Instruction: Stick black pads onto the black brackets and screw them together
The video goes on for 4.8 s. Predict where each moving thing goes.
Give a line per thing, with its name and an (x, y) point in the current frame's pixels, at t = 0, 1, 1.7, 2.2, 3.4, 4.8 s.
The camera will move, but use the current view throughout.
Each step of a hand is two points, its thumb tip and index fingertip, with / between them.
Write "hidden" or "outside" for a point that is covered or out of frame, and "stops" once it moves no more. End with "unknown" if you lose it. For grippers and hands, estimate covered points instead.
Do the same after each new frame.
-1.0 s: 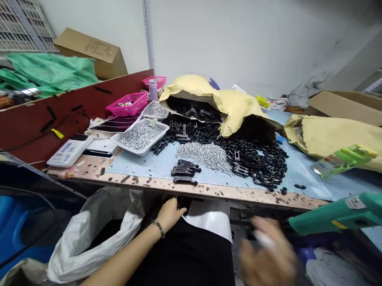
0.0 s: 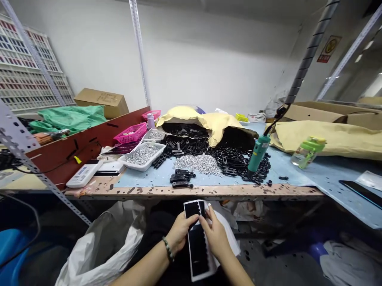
white backing sheet with black pads: (202, 241) (182, 210) stops
bunch of black adhesive pads: (193, 210) (161, 186) (170, 188) (172, 190) (169, 186) (171, 185)
left hand: (202, 214)/(202, 214) (156, 175)/(168, 184) (166, 185)/(175, 180) (169, 186)/(178, 181) (165, 185)/(175, 176) (168, 185)/(177, 174)
right hand: (203, 217)/(208, 205) (162, 193)/(163, 188) (184, 176)/(187, 184) (183, 176)/(185, 184) (181, 175)/(180, 178) (181, 171)/(185, 176)

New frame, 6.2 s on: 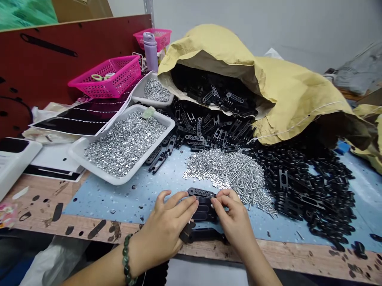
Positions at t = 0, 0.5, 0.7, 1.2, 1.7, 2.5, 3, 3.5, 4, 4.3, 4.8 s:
bunch of black adhesive pads: (186, 234) (188, 232) (192, 231) (190, 202) (180, 222) hidden hidden hidden hidden hidden hidden
left hand: (186, 218)/(202, 204) (188, 218)/(204, 202) (191, 221)/(205, 201) (181, 203)/(199, 183) (179, 214)/(197, 196) (198, 232)/(203, 188) (197, 224)/(208, 194) (196, 222)/(207, 194) (198, 222)/(207, 195) (200, 221)/(207, 195) (195, 221)/(206, 194)
right hand: (214, 196)/(215, 211) (213, 196)/(216, 210) (213, 196)/(222, 212) (203, 202)/(198, 199) (205, 188)/(201, 192) (220, 216)/(225, 197) (216, 219)/(208, 202) (207, 237)/(197, 217) (213, 230)/(204, 210) (212, 226)/(204, 204) (203, 227)/(198, 204)

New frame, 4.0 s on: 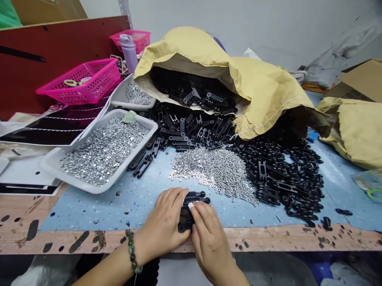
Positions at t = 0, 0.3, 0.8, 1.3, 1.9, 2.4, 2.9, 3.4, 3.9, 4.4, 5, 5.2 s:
bunch of assembled black brackets: (192, 210) (191, 210) (188, 211) (193, 214) (187, 212) (191, 212) (178, 237) (180, 217) (184, 210) stops
left hand: (184, 220)/(192, 193) (186, 219)/(191, 193) (182, 220)/(191, 193) (187, 223)/(193, 195) (181, 221)/(188, 187) (186, 224)/(192, 194) (182, 215)/(191, 230) (162, 215)/(168, 207) (163, 237)/(182, 212) (176, 247)/(180, 223) (174, 266)/(182, 243) (177, 270)/(183, 243)
right hand: (199, 226)/(190, 208) (198, 222)/(189, 203) (189, 225)/(183, 203) (213, 225)/(206, 204) (186, 218)/(178, 200) (232, 216)/(227, 196) (201, 207)/(194, 195) (192, 187)/(189, 189) (173, 225)/(163, 204) (197, 226)/(198, 231) (192, 225)/(190, 231) (193, 225)/(193, 226)

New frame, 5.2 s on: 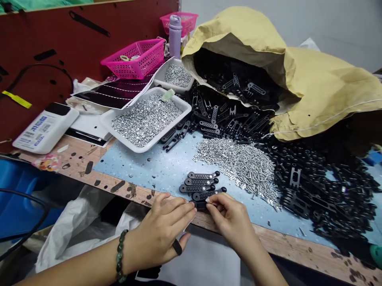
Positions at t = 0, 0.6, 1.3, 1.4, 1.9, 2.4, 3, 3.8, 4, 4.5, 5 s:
white backing sheet with black pads: (200, 259) (200, 259) (200, 259) (200, 259) (200, 259) (200, 259) (178, 273) outside (184, 258) stops
left hand: (192, 232)/(201, 213) (194, 223)/(201, 192) (194, 220)/(203, 201) (195, 221)/(203, 201) (193, 220)/(203, 201) (185, 230)/(199, 213) (170, 248)/(164, 255) (178, 264)/(182, 270) (151, 237)/(156, 220) (177, 230)/(192, 223) (174, 203)/(188, 192)
right hand: (210, 202)/(209, 204) (218, 201)/(217, 200) (208, 190)/(208, 192) (209, 190)/(208, 193) (208, 190)/(208, 191) (220, 193)/(230, 185) (184, 253)/(185, 240) (190, 254)/(183, 253) (207, 248)/(204, 240) (188, 240)/(186, 220) (203, 185)/(206, 195)

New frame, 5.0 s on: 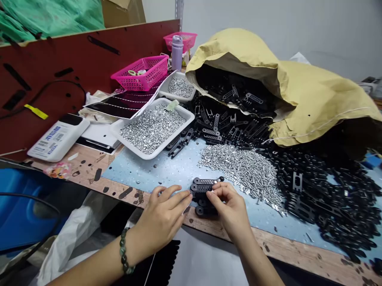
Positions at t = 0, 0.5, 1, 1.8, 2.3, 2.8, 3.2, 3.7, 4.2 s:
left hand: (182, 208)/(195, 197) (184, 206)/(198, 196) (183, 193)/(202, 189) (186, 205)/(199, 191) (189, 203)/(200, 190) (192, 206)/(201, 189) (194, 199)/(201, 172) (193, 199)/(202, 183) (194, 198)/(202, 183)
right hand: (210, 190)/(213, 200) (204, 188)/(211, 199) (198, 196)/(194, 193) (214, 184)/(215, 192) (214, 183)/(215, 193) (213, 186)/(221, 192) (210, 190)/(205, 188) (213, 176)/(212, 180) (213, 177)/(210, 181)

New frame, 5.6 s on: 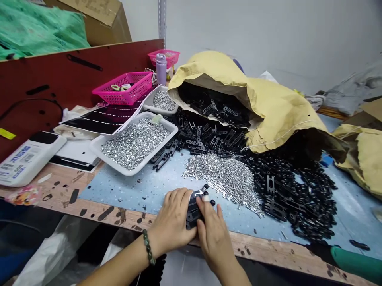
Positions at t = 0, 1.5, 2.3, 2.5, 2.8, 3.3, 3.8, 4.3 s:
long black bracket arm: hidden (158, 165) (192, 190) (194, 187) (206, 192) (197, 206) (191, 195) (170, 187)
small black link piece: hidden hidden hidden (268, 164) (223, 195) (215, 207) (197, 194) (180, 181)
left hand: (193, 220)/(196, 194) (133, 239)/(145, 214) (199, 186)/(195, 183) (204, 188)/(200, 188) (212, 197)/(212, 195) (205, 205)/(202, 210) (190, 197)/(196, 183) (177, 188)/(177, 193)
right hand: (199, 224)/(200, 201) (167, 166)/(159, 160) (264, 165)/(262, 163) (265, 164)/(261, 163) (226, 194)/(220, 190) (211, 208)/(209, 204) (199, 199)/(190, 190) (189, 206)/(183, 204)

